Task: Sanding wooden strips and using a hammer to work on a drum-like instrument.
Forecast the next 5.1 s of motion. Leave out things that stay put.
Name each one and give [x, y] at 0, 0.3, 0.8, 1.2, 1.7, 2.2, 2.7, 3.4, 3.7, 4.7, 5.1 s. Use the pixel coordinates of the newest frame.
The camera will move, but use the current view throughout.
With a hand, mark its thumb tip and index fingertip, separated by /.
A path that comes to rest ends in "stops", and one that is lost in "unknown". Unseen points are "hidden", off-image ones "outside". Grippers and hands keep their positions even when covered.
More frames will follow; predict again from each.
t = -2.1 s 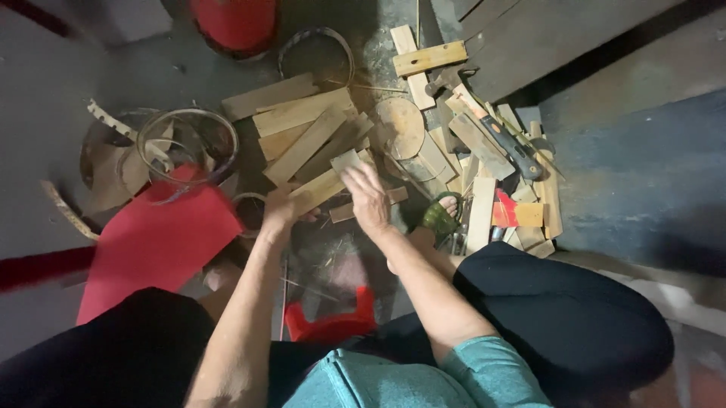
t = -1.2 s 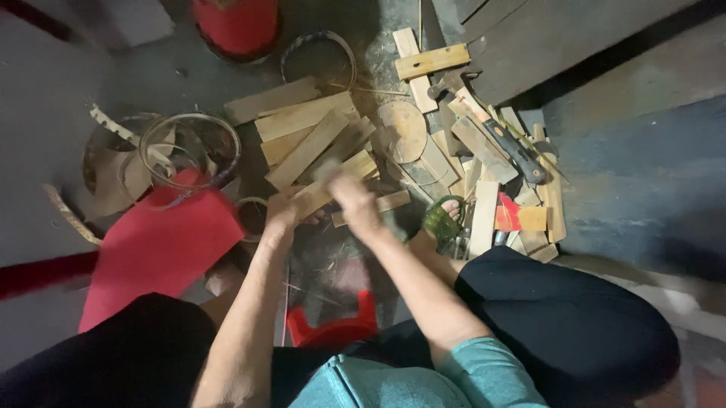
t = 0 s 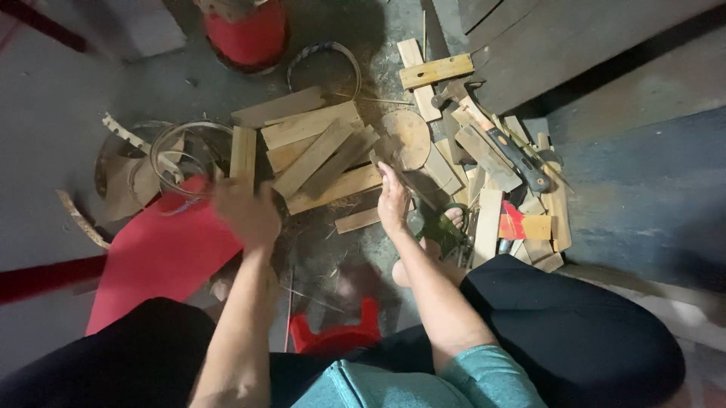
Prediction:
small sandpaper piece: [380, 162] [381, 162] [389, 141] [315, 185] [353, 169] [396, 156] [380, 156] [378, 159] [367, 157] [374, 158] [388, 152]
flat wooden strip: [242, 168] [263, 177] stops
flat wooden strip: [314, 158] [319, 154] [326, 156] [349, 176] [339, 184] [344, 177] [345, 182] [344, 182] [340, 179] [241, 164] [241, 164]
left hand: [265, 175]/[235, 165] [283, 187]/[280, 185] [300, 187]/[300, 175] [317, 204]/[320, 195] [309, 205]/[310, 198] [307, 195]/[311, 183] [314, 193]/[308, 187] [310, 192]/[305, 185] [303, 186]/[298, 176] [291, 195]/[280, 197] [285, 168]/[269, 157]
right hand: [386, 177]/[379, 162] [387, 177]/[382, 163] [398, 163]/[393, 145] [320, 206]/[303, 200] [358, 188]/[346, 185] [399, 174]/[388, 159] [384, 174]/[373, 161] [381, 180]/[368, 168] [364, 173]/[351, 160] [380, 176]/[371, 160] [394, 171]/[389, 154]

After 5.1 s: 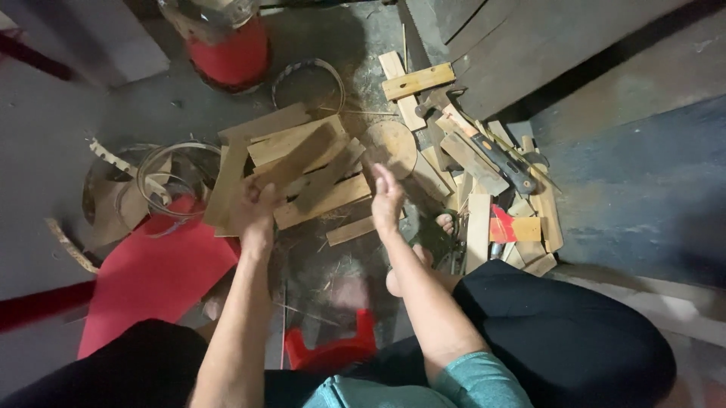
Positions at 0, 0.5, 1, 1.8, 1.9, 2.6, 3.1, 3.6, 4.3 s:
small sandpaper piece: [374, 162] [343, 180] [316, 186] [393, 167] [395, 166] [344, 183] [361, 172] [319, 188] [323, 187]
flat wooden strip: [295, 162] [326, 197] [344, 186] [339, 192] [342, 193] [327, 203] [331, 200] [342, 191] [348, 190]
left hand: [271, 183]/[256, 174] [300, 204]/[301, 203] [307, 199]/[302, 198] [309, 200]/[321, 192] [311, 208]/[324, 196] [311, 200]/[289, 182] [308, 199]/[298, 182] [315, 194]/[305, 183] [310, 203]/[309, 186]
right hand: [381, 181]/[375, 165] [343, 203]/[331, 197] [323, 205]/[307, 197] [401, 171]/[398, 156] [401, 172]/[397, 157] [351, 200]/[335, 189] [370, 194]/[355, 181] [330, 208]/[314, 199] [331, 210]/[318, 205]

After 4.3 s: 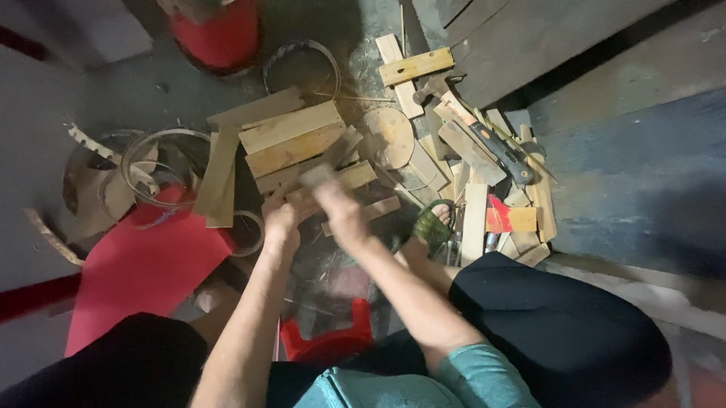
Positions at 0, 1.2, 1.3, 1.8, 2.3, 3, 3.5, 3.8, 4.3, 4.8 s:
small sandpaper piece: [316, 177] [368, 161] [366, 164] [358, 167] [358, 168] [317, 170] [343, 161] [349, 156] [379, 147] [299, 184]
flat wooden strip: [344, 181] [216, 146] [195, 160] [196, 187] stops
flat wooden strip: [338, 151] [338, 151] [338, 151] [338, 151] [333, 180] [338, 175] [352, 196] [393, 195] [363, 182] [355, 169]
left hand: [305, 194]/[303, 176] [204, 181]/[196, 166] [182, 187]/[168, 173] [196, 202]/[188, 203] [311, 209]/[293, 191] [294, 195]/[304, 200] [290, 198]/[297, 203] [302, 191]/[302, 190] [307, 196]/[313, 179] [306, 204]/[304, 191]
right hand: [325, 200]/[311, 195] [377, 175]/[368, 158] [372, 178]/[362, 163] [356, 189]/[349, 177] [358, 190]/[353, 173] [328, 184]/[316, 181] [358, 172]/[347, 160] [356, 172]/[349, 160] [389, 154]/[381, 139] [307, 200]/[292, 195]

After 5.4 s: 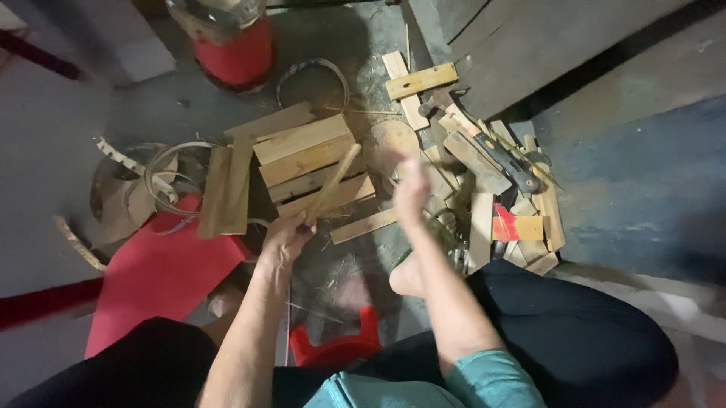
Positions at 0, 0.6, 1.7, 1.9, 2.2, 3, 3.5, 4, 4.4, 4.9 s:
small sandpaper piece: [399, 164] [413, 156] [423, 180] stops
flat wooden strip: [332, 185] [370, 179] [370, 191] [373, 191] [373, 219] [360, 220] [401, 213] [384, 222] [399, 225] [365, 231]
bamboo hoop with purple ties: [185, 178] [185, 178] [185, 178] [185, 178] [188, 179] [184, 120] [329, 170] [308, 221] [263, 213] [291, 208]
left hand: [305, 212]/[305, 209] [343, 224]/[351, 215] [339, 219]/[351, 239] [256, 212]/[250, 214] [160, 201]/[145, 204] [132, 164]/[116, 159] [277, 182]/[273, 168] [256, 194]/[260, 174] [207, 194]/[199, 182] [231, 190]/[231, 180]
right hand: [405, 170]/[403, 161] [408, 138]/[406, 133] [403, 153]/[393, 145] [398, 157]/[382, 155] [378, 175]/[362, 173] [356, 169]/[341, 175] [392, 153]/[390, 155] [361, 174]/[354, 175] [425, 158]/[374, 154] [387, 159]/[346, 171]

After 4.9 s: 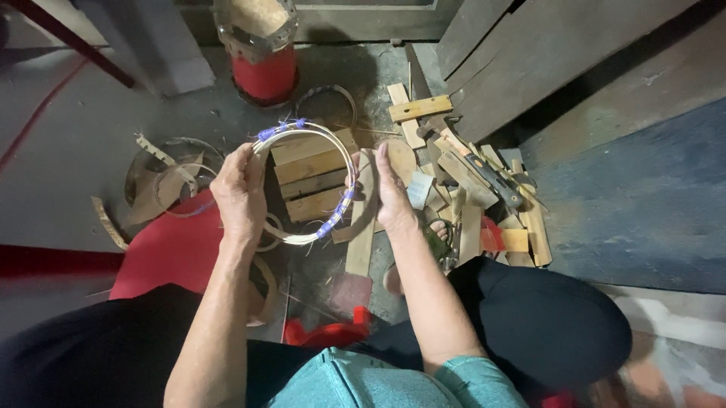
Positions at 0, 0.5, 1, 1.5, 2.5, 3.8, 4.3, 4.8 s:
flat wooden strip: [363, 213] [354, 221] [362, 231] [349, 236] [344, 214] [320, 214] [317, 211] [299, 216]
bamboo hoop with purple ties: [302, 182] [319, 185] [313, 193] [334, 185] [323, 163] [360, 130] [362, 131] [329, 177]
left hand: [257, 157]/[258, 148] [278, 167]/[280, 162] [291, 170]/[294, 154] [314, 177]/[324, 166] [323, 180]/[326, 165] [331, 198]/[324, 176] [326, 191]/[323, 169] [305, 183]/[306, 187]
right hand: [383, 144]/[350, 156] [372, 153]/[348, 159] [350, 180]/[359, 178] [337, 194]/[342, 193] [329, 178]/[344, 175] [373, 162]/[370, 160] [369, 164]/[367, 161] [336, 202]/[337, 207]

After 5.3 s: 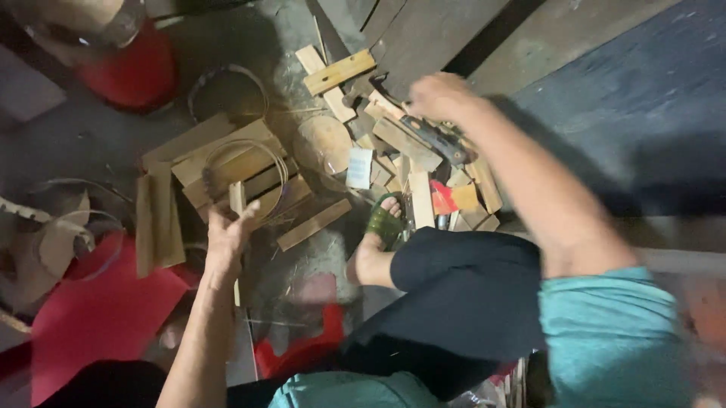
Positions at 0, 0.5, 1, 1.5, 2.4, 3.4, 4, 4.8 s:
flat wooden strip: [238, 243] [222, 233] [248, 220] [226, 222] [230, 198] [260, 217] [304, 213] [271, 203]
hammer with black and orange handle: [408, 121] [403, 124] [394, 71] [391, 60] [346, 135] [352, 179] [337, 161] [316, 168]
left hand: [255, 204]/[236, 198] [224, 198]/[241, 210] [215, 192]/[247, 201] [190, 184]/[246, 203] [222, 196]/[261, 204] [254, 193]/[281, 223] [303, 230]/[304, 230] [267, 213]/[266, 200]
right hand: [416, 107]/[424, 115] [438, 151]/[448, 145] [412, 35]/[408, 49] outside/[404, 6] outside/[361, 111] [385, 130]/[364, 186] [305, 98]/[321, 148] [303, 112]/[305, 151]

